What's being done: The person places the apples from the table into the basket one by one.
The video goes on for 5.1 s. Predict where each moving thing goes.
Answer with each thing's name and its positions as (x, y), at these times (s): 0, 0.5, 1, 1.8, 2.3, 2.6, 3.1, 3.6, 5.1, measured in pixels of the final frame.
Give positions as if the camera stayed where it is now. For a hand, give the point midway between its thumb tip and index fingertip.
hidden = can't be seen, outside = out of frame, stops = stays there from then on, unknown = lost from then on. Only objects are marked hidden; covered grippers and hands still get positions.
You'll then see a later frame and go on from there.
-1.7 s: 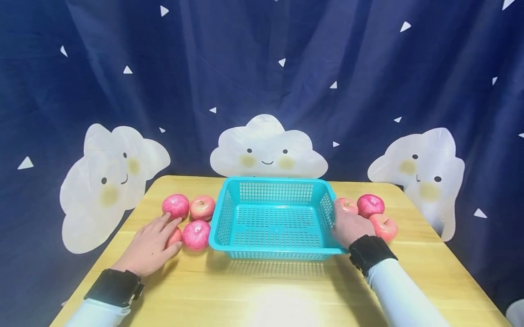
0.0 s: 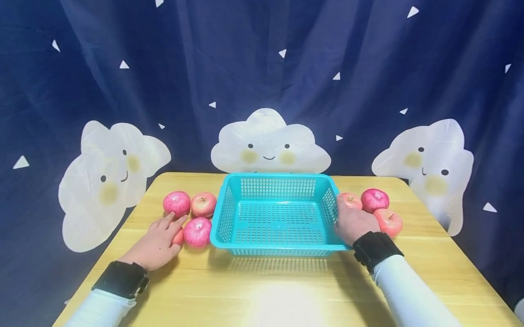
pale red apple: (170, 237) (171, 238) (171, 237) (172, 237) (165, 236) (164, 228) (176, 212) (186, 205) (205, 199)
left hand: (181, 232) (181, 234) (180, 235) (181, 235) (175, 234) (175, 225) (186, 211) (194, 204) (215, 197)

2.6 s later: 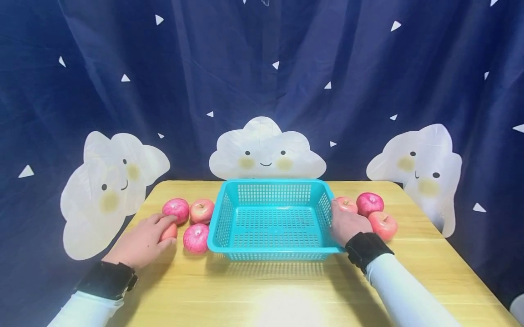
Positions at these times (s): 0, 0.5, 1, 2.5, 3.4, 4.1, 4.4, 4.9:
pale red apple: (165, 232) (176, 216) (184, 209) (204, 203) (214, 200) (220, 198) (223, 198) (229, 197)
left hand: (175, 230) (185, 216) (193, 209) (213, 203) (223, 201) (228, 200) (231, 200) (239, 199)

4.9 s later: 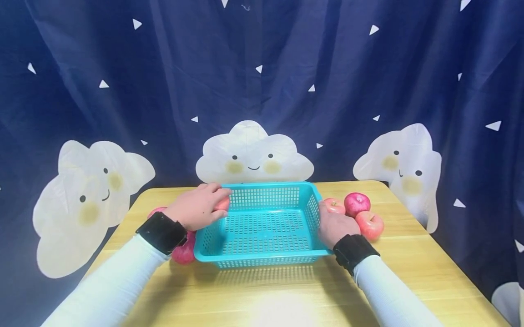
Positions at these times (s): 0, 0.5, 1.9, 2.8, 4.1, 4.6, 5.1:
pale red apple: (217, 203) (227, 201) (251, 201) (263, 204) (271, 204) (278, 205) (283, 206)
left hand: (227, 204) (236, 203) (261, 205) (271, 211) (277, 210) (284, 210) (289, 209)

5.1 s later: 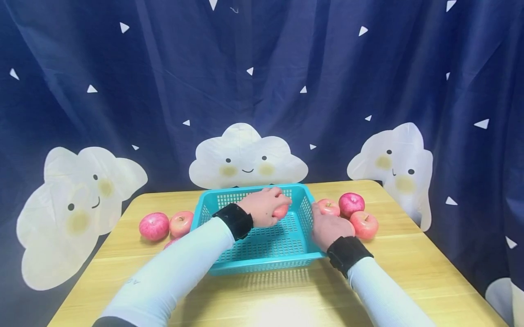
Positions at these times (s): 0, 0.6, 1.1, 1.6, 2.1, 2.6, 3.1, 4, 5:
pale red apple: (278, 208) (284, 207) (288, 208) (289, 207) (289, 211) stops
left hand: (283, 211) (290, 210) (293, 210) stops

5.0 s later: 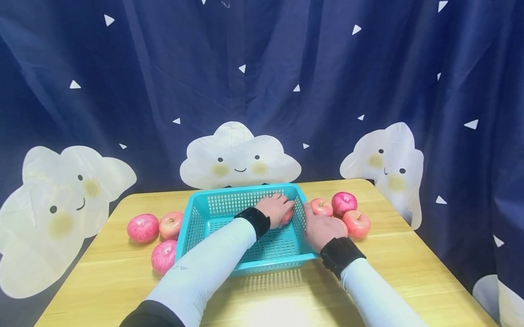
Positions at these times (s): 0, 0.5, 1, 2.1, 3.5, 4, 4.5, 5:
left hand: (289, 213) (288, 214) (285, 214) (267, 208) (237, 209) (223, 212) (204, 217) (184, 225)

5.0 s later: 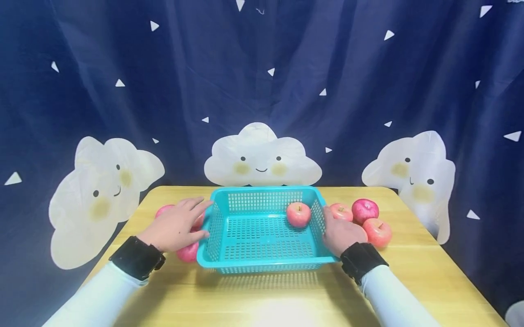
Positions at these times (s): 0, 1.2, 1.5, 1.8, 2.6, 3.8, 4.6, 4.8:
deep pink apple: (187, 249) (187, 249) (190, 244) (191, 245) (191, 244) (187, 232) (191, 216) (194, 213)
left hand: (208, 218) (198, 241) (204, 244) (205, 245) (203, 245) (191, 229) (194, 214) (197, 212)

